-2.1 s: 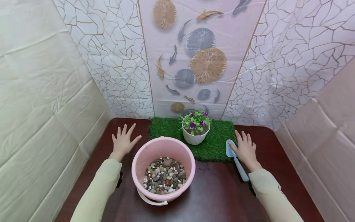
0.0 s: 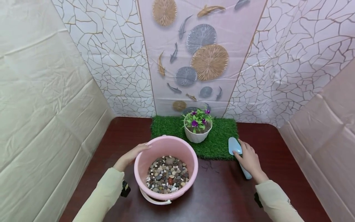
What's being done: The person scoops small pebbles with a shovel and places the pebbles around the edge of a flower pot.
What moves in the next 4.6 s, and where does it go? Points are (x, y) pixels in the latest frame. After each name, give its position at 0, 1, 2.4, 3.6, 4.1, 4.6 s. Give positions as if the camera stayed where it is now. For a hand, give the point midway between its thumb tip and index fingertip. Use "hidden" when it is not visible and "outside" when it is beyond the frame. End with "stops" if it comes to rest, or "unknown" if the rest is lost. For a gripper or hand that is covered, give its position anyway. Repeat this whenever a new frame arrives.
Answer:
pink plastic bucket of pebbles: (166, 168) (173, 171) (189, 173) (198, 174) stops
left hand: (159, 145) (163, 149) (175, 151) (182, 151) stops

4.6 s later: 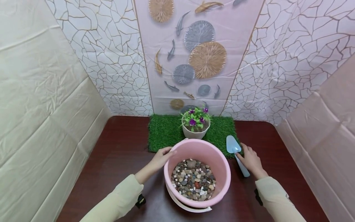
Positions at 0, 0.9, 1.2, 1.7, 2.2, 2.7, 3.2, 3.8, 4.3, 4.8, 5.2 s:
light blue hand shovel: (235, 153) (235, 153) (235, 153) (235, 153) (236, 153) (236, 153) (236, 153) (238, 147) (238, 136) (229, 138) (220, 149)
left hand: (180, 150) (173, 149) (172, 149) (171, 152) (171, 156) stops
right hand: (241, 148) (241, 150) (242, 152) (241, 154) (242, 158) (241, 161) (244, 160) (247, 153) (249, 143) (242, 143) (235, 151)

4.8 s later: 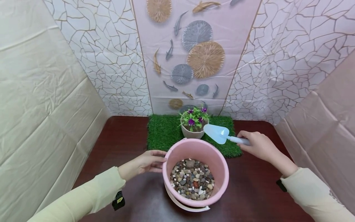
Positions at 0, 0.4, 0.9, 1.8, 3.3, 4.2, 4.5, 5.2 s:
light blue hand shovel: (227, 138) (218, 148) (214, 159) (203, 167) (199, 168) (196, 170) (196, 170) (191, 171)
right hand: (240, 142) (233, 151) (228, 160) (214, 163) (207, 165) (206, 167) (204, 168) (199, 166)

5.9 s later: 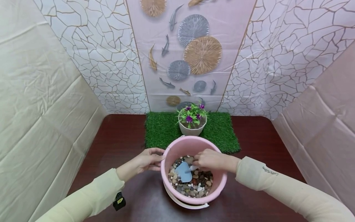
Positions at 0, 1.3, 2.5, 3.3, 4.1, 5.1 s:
light blue hand shovel: (190, 169) (192, 166) (197, 160) (206, 153) (215, 146) (223, 135)
scoopful of small pebbles: hidden (175, 172) (178, 164) (186, 153) (196, 144) (206, 131)
right hand: (201, 165) (205, 162) (212, 157) (221, 152) (231, 145) (238, 137)

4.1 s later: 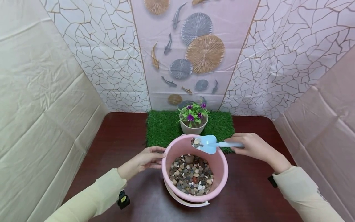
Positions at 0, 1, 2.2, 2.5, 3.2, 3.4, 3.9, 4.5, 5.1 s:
light blue hand shovel: (216, 145) (224, 135) (221, 129) (220, 126) (219, 121) (218, 120) (217, 118) (217, 117) (223, 122)
scoopful of small pebbles: (197, 143) (207, 130) (206, 125) (207, 122) (205, 120) (205, 120) hidden hidden hidden
right hand: (232, 144) (239, 136) (233, 129) (232, 127) (229, 122) (228, 120) (227, 119) (228, 118) (235, 123)

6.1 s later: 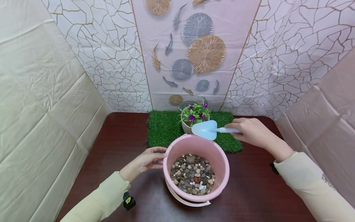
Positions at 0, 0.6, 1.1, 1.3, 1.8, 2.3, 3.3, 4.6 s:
light blue hand shovel: (217, 130) (211, 144) (206, 151) (205, 153) (204, 159) (204, 165) (202, 171) (192, 173)
right hand: (233, 131) (225, 143) (219, 151) (216, 152) (215, 158) (217, 163) (215, 166) (204, 170)

